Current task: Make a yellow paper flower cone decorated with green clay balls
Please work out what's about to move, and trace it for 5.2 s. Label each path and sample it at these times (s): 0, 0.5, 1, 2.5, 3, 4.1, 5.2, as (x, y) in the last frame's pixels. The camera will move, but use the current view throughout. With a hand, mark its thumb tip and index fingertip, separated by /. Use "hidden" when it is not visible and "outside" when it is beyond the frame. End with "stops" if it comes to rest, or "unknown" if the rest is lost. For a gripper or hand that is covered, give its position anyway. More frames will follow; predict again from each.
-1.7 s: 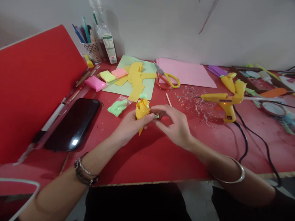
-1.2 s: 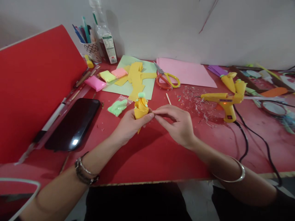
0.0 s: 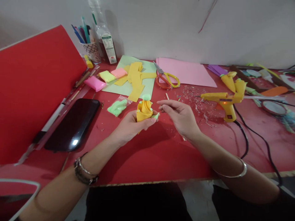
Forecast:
yellow paper flower cone: (144, 111) (144, 111) (144, 111) (147, 114) (149, 115) (148, 120) (143, 122)
small green clay lump: (156, 116) (155, 115) (155, 116) (157, 118) hidden (159, 128) (156, 121)
left hand: (157, 119)/(158, 117) (156, 118)/(155, 119) (156, 119)/(155, 118) (159, 121)/(154, 127) (161, 123)/(154, 129) (161, 136)/(157, 132) (160, 124)/(157, 125)
right hand: (162, 107)/(157, 104) (161, 110)/(155, 107) (158, 111)/(156, 108) (160, 114)/(158, 116) (157, 116)/(154, 117) (158, 126)/(149, 110) (159, 127)/(151, 112)

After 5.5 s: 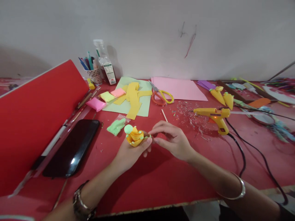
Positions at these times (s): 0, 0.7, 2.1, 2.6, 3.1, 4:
yellow paper flower cone: (135, 136) (136, 133) (151, 162) (151, 166) (151, 160) (153, 159)
small green clay lump: (149, 137) (149, 134) (157, 149) (156, 151) hidden hidden
left hand: (153, 139)/(149, 141) (151, 136)/(150, 136) (157, 150)/(155, 152) (156, 150)/(156, 152) (157, 149)/(157, 149) (155, 146)/(155, 147)
right hand: (153, 140)/(149, 136) (152, 137)/(148, 133) (157, 131)/(151, 129) (156, 134)/(152, 130) (159, 135)/(158, 133) (154, 146)/(154, 148)

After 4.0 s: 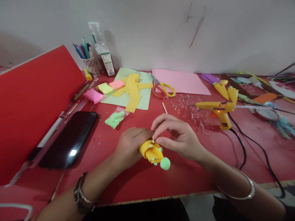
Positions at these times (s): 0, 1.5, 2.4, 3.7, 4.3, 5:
yellow paper flower cone: (153, 153) (139, 131) (157, 156) (158, 160) (158, 163) (159, 164)
left hand: (155, 140)/(155, 140) (154, 135)/(151, 136) (156, 155)/(158, 151) (160, 168)/(155, 163) (160, 169)/(156, 165) (159, 167)/(157, 166)
right hand: (154, 139)/(154, 141) (154, 133)/(152, 135) (156, 126)/(155, 122) (155, 142)/(146, 154) (156, 145)/(146, 157) (160, 146)/(147, 154)

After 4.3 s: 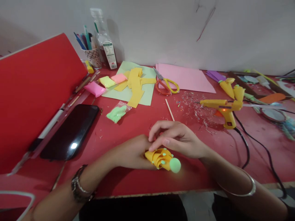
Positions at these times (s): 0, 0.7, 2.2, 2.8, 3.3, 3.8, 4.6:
yellow paper flower cone: (161, 159) (162, 160) (141, 120) (145, 126) (148, 132) (138, 120) (144, 116)
small green clay lump: hidden hidden (159, 129) (164, 118) hidden hidden hidden
left hand: (162, 165)/(158, 161) (161, 163)/(160, 162) (157, 131)/(159, 132) (152, 128)/(153, 128) (151, 134)/(154, 135) (156, 133)/(142, 137) (154, 130)/(139, 134)
right hand: (161, 140)/(149, 153) (165, 142)/(150, 150) (155, 133)/(149, 128) (162, 119)/(156, 120) (158, 119)/(159, 127) (153, 129)/(146, 126) (152, 136)/(142, 121)

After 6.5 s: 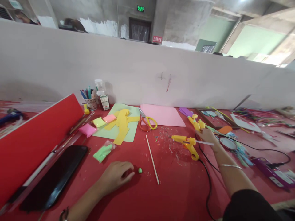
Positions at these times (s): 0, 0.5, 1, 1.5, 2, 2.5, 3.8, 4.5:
yellow paper flower cone: (197, 126) (188, 128) stops
small green clay lump: (140, 170) (140, 170) (140, 170) (139, 169) (119, 157) (115, 150) hidden hidden
bag of green clay: (103, 152) (103, 152) (103, 152) (100, 142) (108, 148) (110, 154) (112, 154) (108, 150)
yellow and orange scissors: (146, 120) (146, 120) (146, 120) (146, 120) (146, 120) (146, 120) (142, 118) (126, 119)
left hand: (132, 172)/(131, 175) (130, 171)/(130, 176) (122, 159)/(125, 155) (105, 145)/(98, 139) (109, 149)/(109, 138) (117, 157)/(116, 146) (116, 155)/(116, 149) (109, 150)/(110, 141)

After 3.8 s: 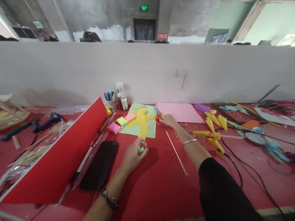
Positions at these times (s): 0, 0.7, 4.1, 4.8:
bag of green clay: (141, 148) (136, 145) (137, 146) (123, 147)
yellow and orange scissors: (161, 115) (147, 118) (152, 118) (152, 118)
pink paper sheet: (180, 112) (180, 112) (179, 113) (149, 115)
left hand: (145, 148)/(144, 143) (138, 144)/(137, 137) (140, 145)/(137, 137) (123, 137)/(119, 131)
right hand: (161, 121)/(162, 119) (143, 127)/(143, 122) (161, 118)/(160, 116) (162, 134)/(154, 135)

